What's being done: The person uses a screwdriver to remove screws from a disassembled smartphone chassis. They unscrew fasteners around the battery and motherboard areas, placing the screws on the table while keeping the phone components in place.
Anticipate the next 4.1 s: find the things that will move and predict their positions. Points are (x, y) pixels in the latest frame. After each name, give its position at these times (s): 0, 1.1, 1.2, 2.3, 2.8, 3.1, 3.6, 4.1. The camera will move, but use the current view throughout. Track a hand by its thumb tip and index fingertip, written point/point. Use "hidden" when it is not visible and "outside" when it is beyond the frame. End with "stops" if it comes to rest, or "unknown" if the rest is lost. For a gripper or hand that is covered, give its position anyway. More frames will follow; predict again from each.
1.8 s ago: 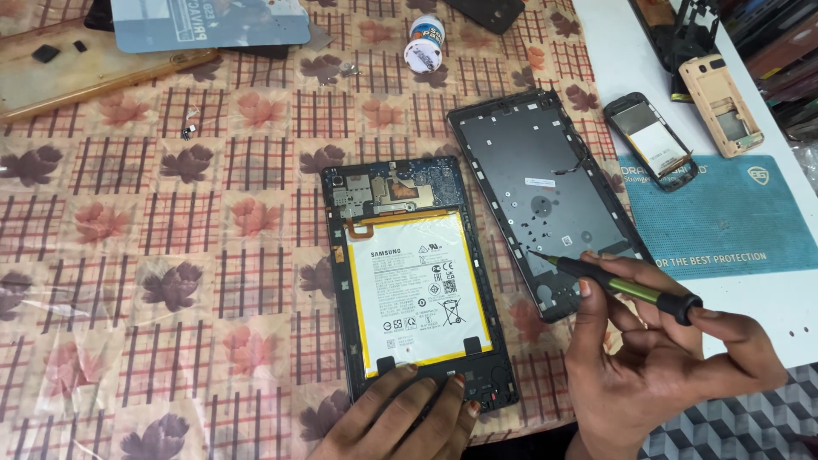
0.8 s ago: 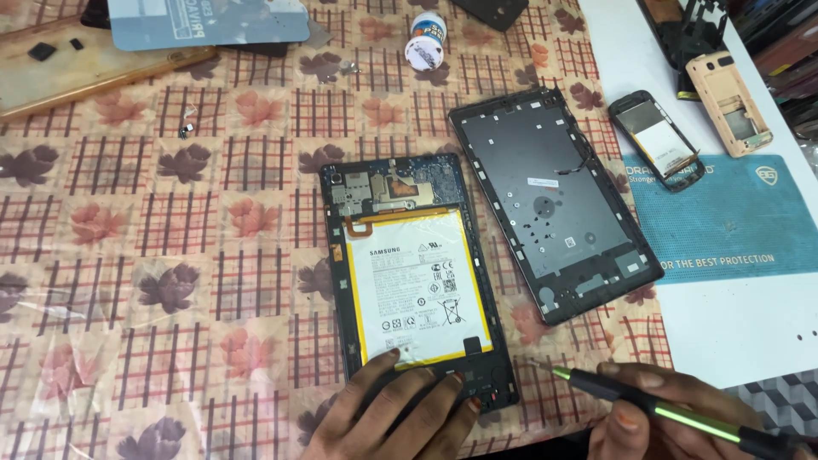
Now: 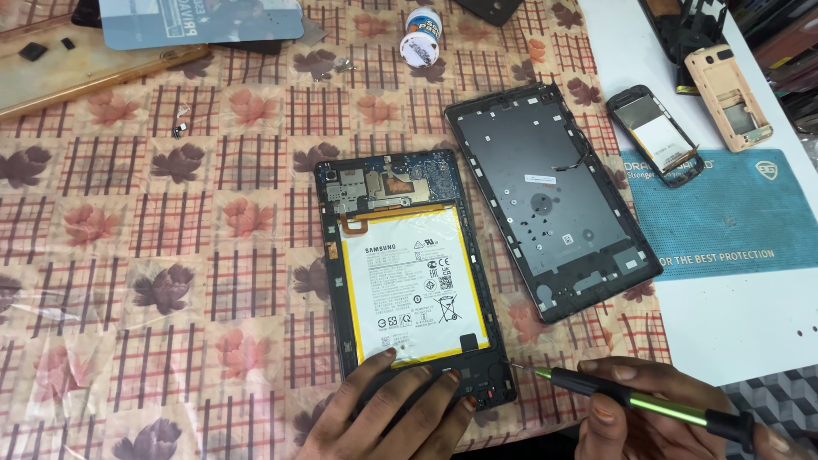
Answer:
green and black screwdriver: (639, 401) (626, 415) (629, 415) (609, 409) (583, 379) (586, 367) (580, 373) (592, 387)
left hand: (452, 411)/(462, 399) (514, 444)/(486, 358) (519, 440)/(487, 355) (517, 432)/(485, 357) (457, 408)/(456, 392) (442, 414)/(446, 402) stops
right hand: (619, 401)/(616, 366) (616, 407)/(621, 373) (621, 415)/(622, 382) (626, 414)/(597, 367) (646, 389)/(560, 365) (666, 376)/(576, 359) (594, 395)/(579, 338) (606, 406)/(599, 339)

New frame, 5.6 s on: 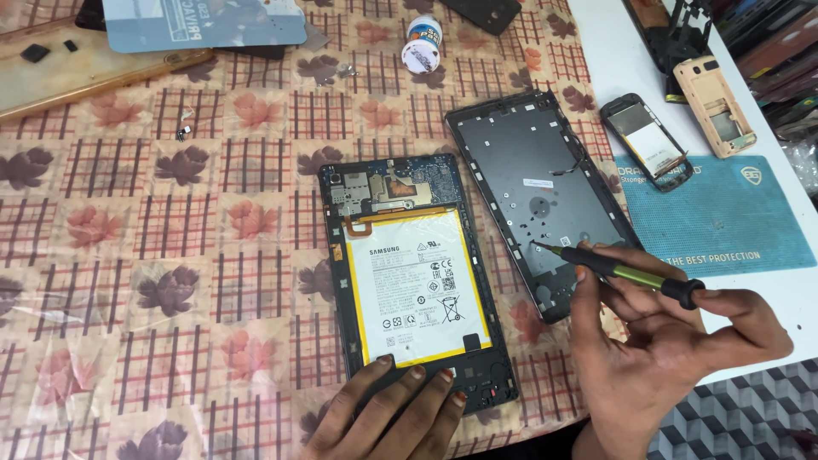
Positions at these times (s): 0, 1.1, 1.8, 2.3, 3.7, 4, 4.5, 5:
green and black screwdriver: (620, 271) (638, 403) (639, 406) (633, 415) (592, 415) (560, 440) (602, 430) (607, 392)
left hand: (448, 410)/(449, 399) (442, 409)/(445, 392) (468, 417)/(477, 389) (474, 416)/(475, 388) (438, 418)/(440, 396) (429, 427)/(428, 401) (425, 420)/(429, 400) (436, 425)/(436, 407)
right hand: (588, 285)/(674, 298) (591, 404)/(605, 376) (590, 398)/(606, 375) (582, 410)/(599, 379) (634, 421)/(546, 400) outside/(522, 407) (557, 436)/(578, 397) (616, 358)/(619, 314)

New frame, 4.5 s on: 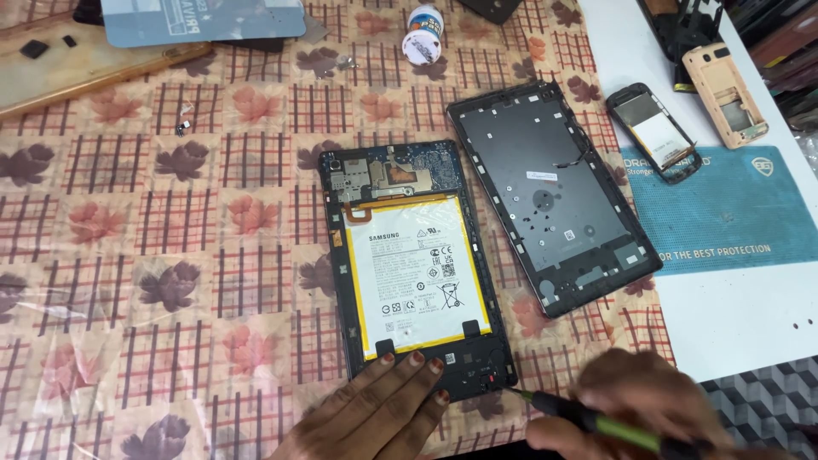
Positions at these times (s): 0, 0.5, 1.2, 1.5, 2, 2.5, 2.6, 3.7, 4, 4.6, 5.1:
green and black screwdriver: (607, 425) (612, 387) (642, 261) (641, 266) (654, 360) (592, 396) (592, 397) (595, 397) (604, 399) (606, 386) (612, 393)
left hand: (428, 415)/(432, 395) (439, 420)/(439, 402) (434, 435)/(431, 402) (420, 421)/(421, 404) (432, 429)/(421, 393) (422, 413)/(431, 383) (425, 412)/(436, 380) (433, 408)/(441, 373) (432, 410)/(437, 367) (438, 417)/(443, 367) (447, 429)/(442, 365)
right hand: (561, 431)/(582, 392) (622, 353)/(624, 308) (630, 273)/(713, 301) (632, 279)/(735, 305) (616, 343)/(639, 320) (573, 401)/(594, 371) (575, 398)/(599, 370) (595, 394)/(587, 364) (621, 399)/(582, 367) (686, 387)/(601, 370) (698, 384)/(608, 374)

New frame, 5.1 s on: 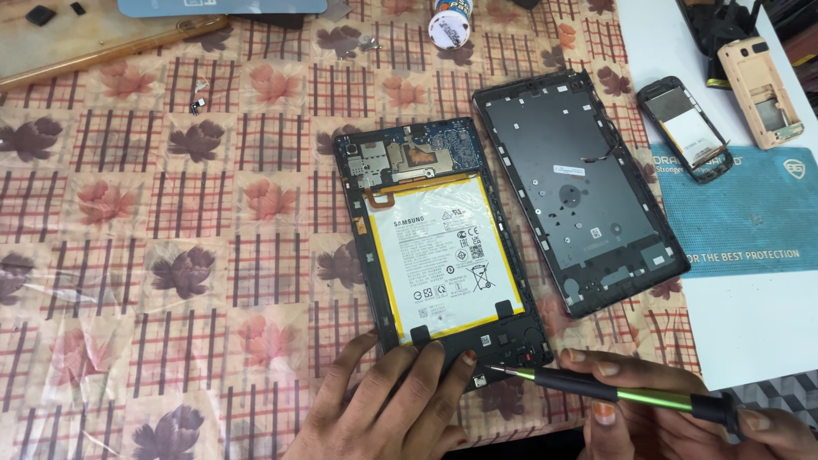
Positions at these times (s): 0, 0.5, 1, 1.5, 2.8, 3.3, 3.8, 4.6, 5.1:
green and black screwdriver: (622, 394) (626, 390) (617, 387) (626, 388) (565, 400) (581, 383) (585, 385) (664, 375) (650, 299)
left hand: (460, 426)/(457, 361) (468, 435)/(458, 359) (466, 433)/(457, 360) (468, 429)/(459, 359) (464, 424)/(454, 360) (431, 393)/(442, 374) (424, 405)/(434, 380) (432, 412)/(441, 387) (434, 409)/(442, 386)
right hand: (712, 388)/(618, 373) (666, 394)/(613, 368) (719, 394)/(617, 384) (623, 402)/(622, 372) (629, 408)/(545, 373) (653, 387)/(559, 373) (603, 419)/(577, 388) (617, 380)/(657, 345) (648, 303)/(798, 330)

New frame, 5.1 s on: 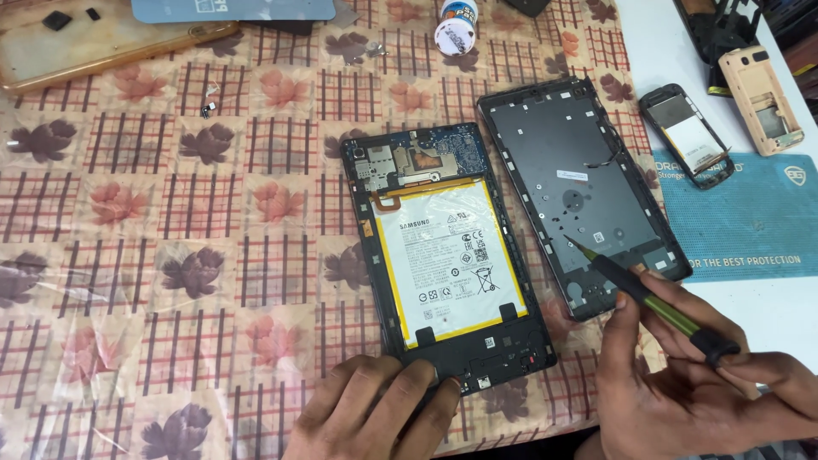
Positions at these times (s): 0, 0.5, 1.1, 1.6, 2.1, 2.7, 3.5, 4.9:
green and black screwdriver: (651, 299) (644, 289) (663, 302) (632, 412) (605, 401) (605, 399) (612, 398) (620, 386)
right hand: (649, 303)/(795, 329) (643, 297)/(720, 333) (648, 303)/(732, 325) (597, 407)/(623, 369) (575, 388)/(603, 365) (578, 390)/(619, 361) (586, 388)/(620, 364) (593, 400)/(615, 372)

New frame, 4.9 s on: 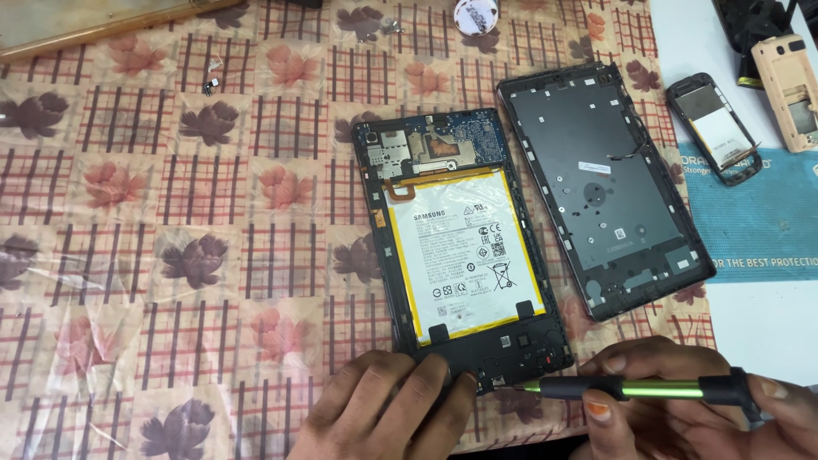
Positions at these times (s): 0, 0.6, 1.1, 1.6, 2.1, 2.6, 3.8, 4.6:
green and black screwdriver: (631, 388) (632, 391) (632, 392) (631, 386) (631, 400) (592, 434) (599, 433) (708, 402)
left hand: (446, 411)/(459, 381) (452, 414)/(468, 384) (452, 413)/(467, 383) (450, 415)/(468, 384) (452, 415)/(470, 384) (451, 419)/(468, 384) (419, 408)/(417, 396) (428, 431)/(414, 400)
right hand: (603, 402)/(627, 374) (598, 391)/(631, 370) (593, 378)/(631, 356) (596, 395)/(621, 368) (593, 389)/(625, 364) (561, 444)/(581, 409) (552, 425)/(554, 384) (658, 345)/(707, 333)

